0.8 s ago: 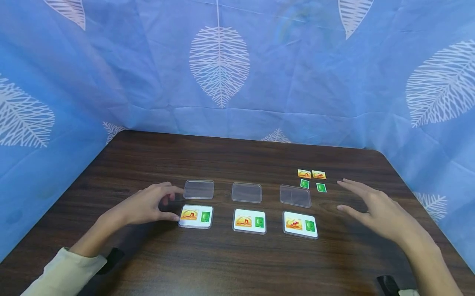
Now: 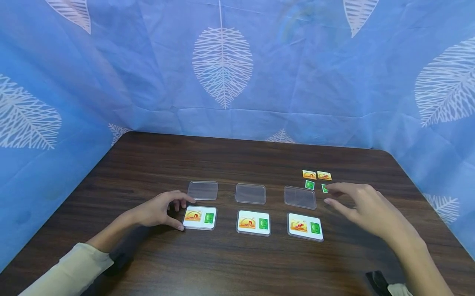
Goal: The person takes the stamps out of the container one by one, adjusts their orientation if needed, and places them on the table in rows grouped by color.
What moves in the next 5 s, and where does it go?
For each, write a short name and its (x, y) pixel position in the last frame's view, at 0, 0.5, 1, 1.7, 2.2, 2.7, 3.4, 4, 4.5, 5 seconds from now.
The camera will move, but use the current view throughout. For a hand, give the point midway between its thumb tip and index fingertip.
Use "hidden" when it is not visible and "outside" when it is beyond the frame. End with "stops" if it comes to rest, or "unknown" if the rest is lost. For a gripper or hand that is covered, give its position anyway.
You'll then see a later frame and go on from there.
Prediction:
right hand: (332, 195) (317, 192) (299, 189) (272, 198) (258, 202) (252, 203) (235, 216) (222, 216) (215, 216) (210, 216)

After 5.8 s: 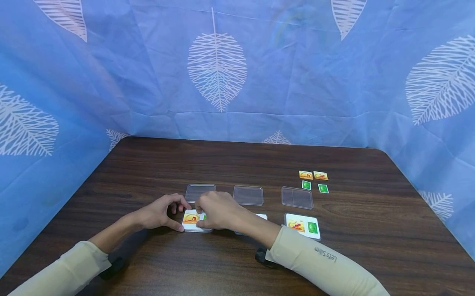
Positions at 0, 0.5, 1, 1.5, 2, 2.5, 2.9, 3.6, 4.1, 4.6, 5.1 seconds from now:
orange and yellow stamp: (191, 219) (191, 219) (190, 219) (191, 219) (187, 220) (187, 220) (193, 215) (218, 198) (235, 194) (258, 186) (273, 182)
right hand: (204, 221) (205, 221) (204, 221) (203, 220) (203, 216) (200, 215) (205, 211) (230, 195) (246, 192) (269, 184) (285, 181)

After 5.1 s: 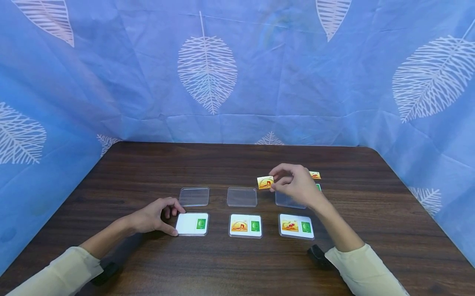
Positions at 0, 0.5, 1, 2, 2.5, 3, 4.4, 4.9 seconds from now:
orange and yellow stamp: (266, 183) (270, 180) (273, 180) (284, 175) (292, 173) (299, 175) (319, 176) (327, 175)
right hand: (278, 181) (281, 180) (285, 180) (297, 177) (303, 176) (312, 177) (332, 178) (339, 177)

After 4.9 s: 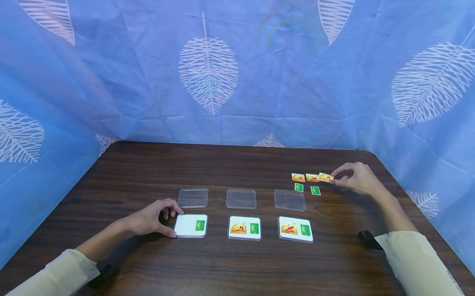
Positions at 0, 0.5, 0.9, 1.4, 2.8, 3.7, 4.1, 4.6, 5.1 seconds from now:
right hand: (338, 180) (341, 182) (341, 183) (340, 182) (339, 182) (316, 186) (288, 197) (271, 202) (263, 205)

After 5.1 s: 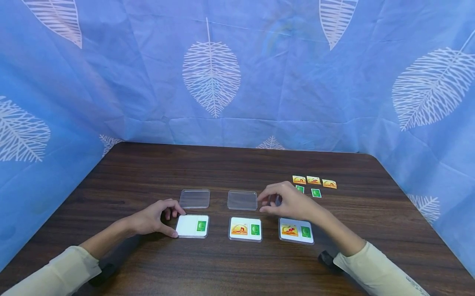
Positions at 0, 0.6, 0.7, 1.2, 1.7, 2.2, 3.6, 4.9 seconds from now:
right hand: (264, 206) (256, 215) (254, 216) (245, 221) (238, 223) (230, 228) (212, 228) (210, 227)

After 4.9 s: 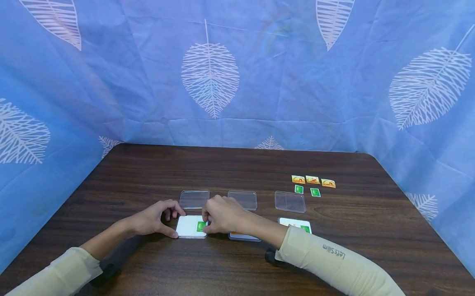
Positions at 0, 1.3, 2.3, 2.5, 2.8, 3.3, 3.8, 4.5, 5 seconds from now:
small green stamp: (201, 226) (201, 228) (201, 227) (202, 223) (204, 223) (215, 214) (220, 209) (227, 207) (231, 205)
right hand: (210, 227) (211, 230) (211, 229) (211, 225) (213, 222) (222, 212) (228, 208) (234, 205) (238, 204)

